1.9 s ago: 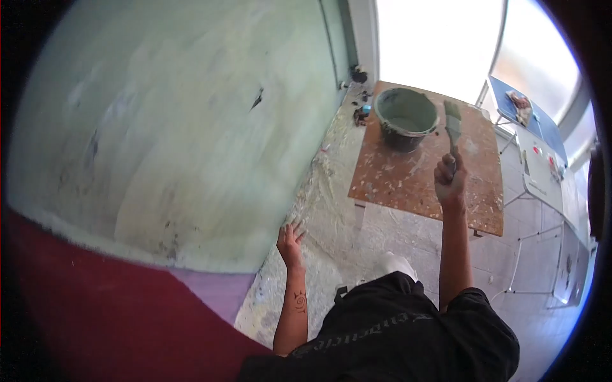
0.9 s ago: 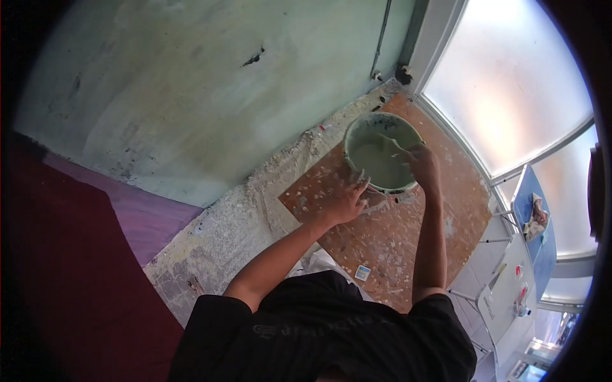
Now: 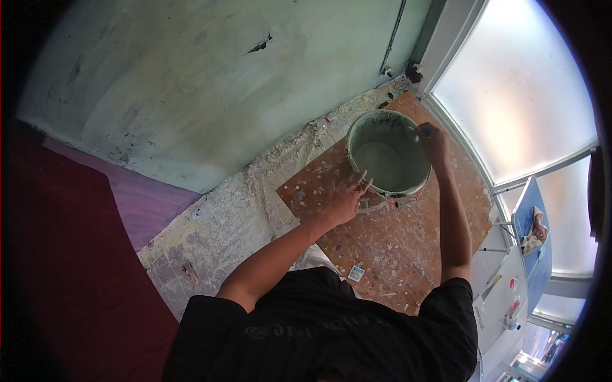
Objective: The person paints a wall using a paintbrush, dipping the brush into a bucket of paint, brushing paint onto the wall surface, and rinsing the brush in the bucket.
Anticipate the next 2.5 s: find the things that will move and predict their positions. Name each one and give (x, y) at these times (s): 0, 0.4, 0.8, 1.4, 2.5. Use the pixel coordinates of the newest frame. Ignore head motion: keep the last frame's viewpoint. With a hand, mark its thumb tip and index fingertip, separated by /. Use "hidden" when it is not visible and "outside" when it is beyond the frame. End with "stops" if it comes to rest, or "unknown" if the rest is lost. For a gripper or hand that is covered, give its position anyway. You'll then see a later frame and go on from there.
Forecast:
paintbrush with blue handle: (419, 132) (427, 143) (445, 165) (430, 157) (445, 173)
left hand: (357, 204)/(369, 179) (357, 204)/(368, 178) (358, 204)/(369, 178) (358, 202)/(367, 179) (222, 210)/(223, 196)
right hand: (419, 130)/(421, 131) (438, 147)/(434, 142) (460, 172)/(452, 165) (436, 152)/(435, 154) (455, 196)/(449, 190)

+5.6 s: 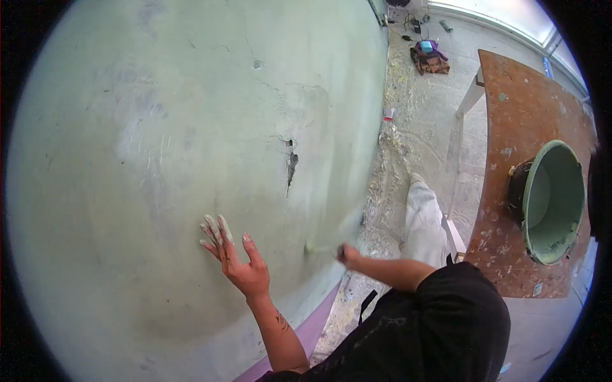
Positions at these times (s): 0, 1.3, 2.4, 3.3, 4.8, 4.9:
paintbrush with blue handle: (327, 250) (329, 209) (323, 169) (269, 240) (334, 129) (336, 159)
left hand: (244, 237)/(219, 219) (236, 250)/(197, 243) (269, 283)/(239, 273) (254, 325)/(235, 318) (227, 273)/(237, 277) (231, 258)/(240, 263)
right hand: (337, 247)/(338, 250) (344, 203)/(346, 206) (341, 162)/(343, 166) (286, 238)/(280, 235) (351, 127)/(345, 131) (350, 158)/(347, 162)

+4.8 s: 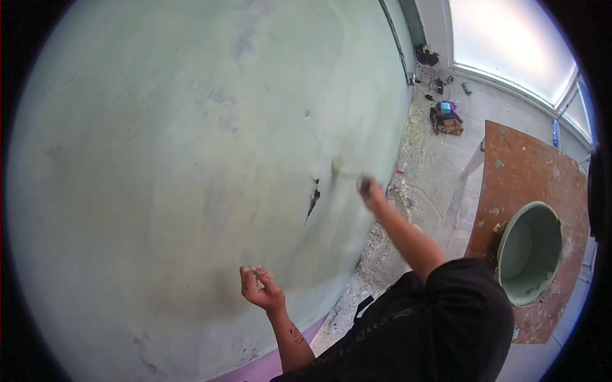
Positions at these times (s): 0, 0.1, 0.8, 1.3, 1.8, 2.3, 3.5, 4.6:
paintbrush with blue handle: (353, 176) (349, 201) (338, 121) (335, 146) (367, 115) (322, 39) (328, 171) (337, 150)
left hand: (258, 270)/(263, 275) (265, 259)/(269, 265) (264, 303)/(269, 304) (264, 292)/(269, 294) (288, 193)/(290, 198) (288, 241)/(293, 245) (289, 234)/(292, 240) (303, 199)/(304, 206)
right hand: (367, 177)/(361, 179) (361, 202)/(357, 206) (359, 118)/(352, 119) (348, 137)/(342, 140) (381, 115)/(375, 115) (334, 30)/(324, 37) (348, 171)/(342, 170) (357, 159)/(347, 157)

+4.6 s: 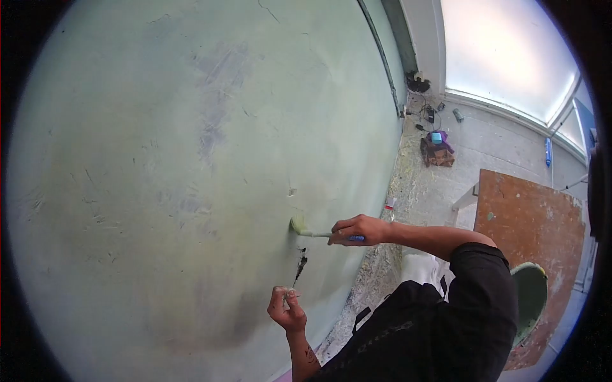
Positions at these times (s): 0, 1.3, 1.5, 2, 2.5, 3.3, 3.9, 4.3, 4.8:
paintbrush with blue handle: (323, 235) (352, 174) (368, 81) (352, 154) (354, 170) (347, 189) (361, 127) (379, 82) (330, 259)
left hand: (290, 292)/(291, 295) (310, 276)/(310, 282) (315, 255)/(314, 261) (304, 281)/(306, 286) (307, 277)/(309, 282) (308, 282)/(311, 287) (305, 261)/(307, 269) (312, 257)/(312, 263) (288, 340)/(296, 342)
right hand: (343, 244)/(334, 242) (366, 189)/(359, 187) (379, 89)/(372, 84) (359, 167)/(355, 166) (369, 176)/(363, 174) (355, 202)/(349, 200) (375, 125)/(370, 123) (389, 93)/(385, 85) (338, 266)/(336, 260)

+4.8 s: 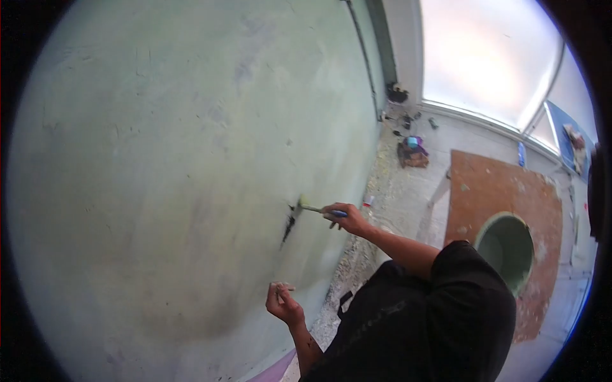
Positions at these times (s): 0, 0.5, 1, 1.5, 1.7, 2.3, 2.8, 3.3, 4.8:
paintbrush with blue handle: (319, 210) (363, 181) (428, 171) (482, 305) (491, 330) (503, 290) hidden hidden (519, 284)
left hand: (279, 285)/(288, 291) (283, 270)/(291, 277) (329, 235)/(327, 236) (343, 305)/(340, 300) (341, 326)/(336, 319) (402, 343)/(399, 331) (501, 359)/(501, 347) (509, 331)/(506, 317) (483, 316)/(485, 291)
right hand: (327, 216)/(325, 213) (378, 184)/(368, 183) (442, 185)/(434, 179) (482, 338)/(483, 325) (488, 360)/(492, 346) (502, 294)/(505, 284) (499, 267)/(501, 257) (507, 313)/(505, 303) (525, 281)/(525, 281)

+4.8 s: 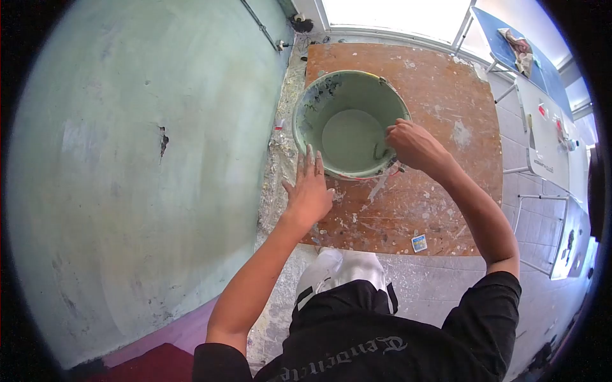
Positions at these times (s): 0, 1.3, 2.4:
left hand: (330, 192)/(316, 156) (334, 262)/(322, 240) unknown
right hand: (395, 145)/(397, 146) (459, 328)/(463, 319) (550, 261)/(562, 241)

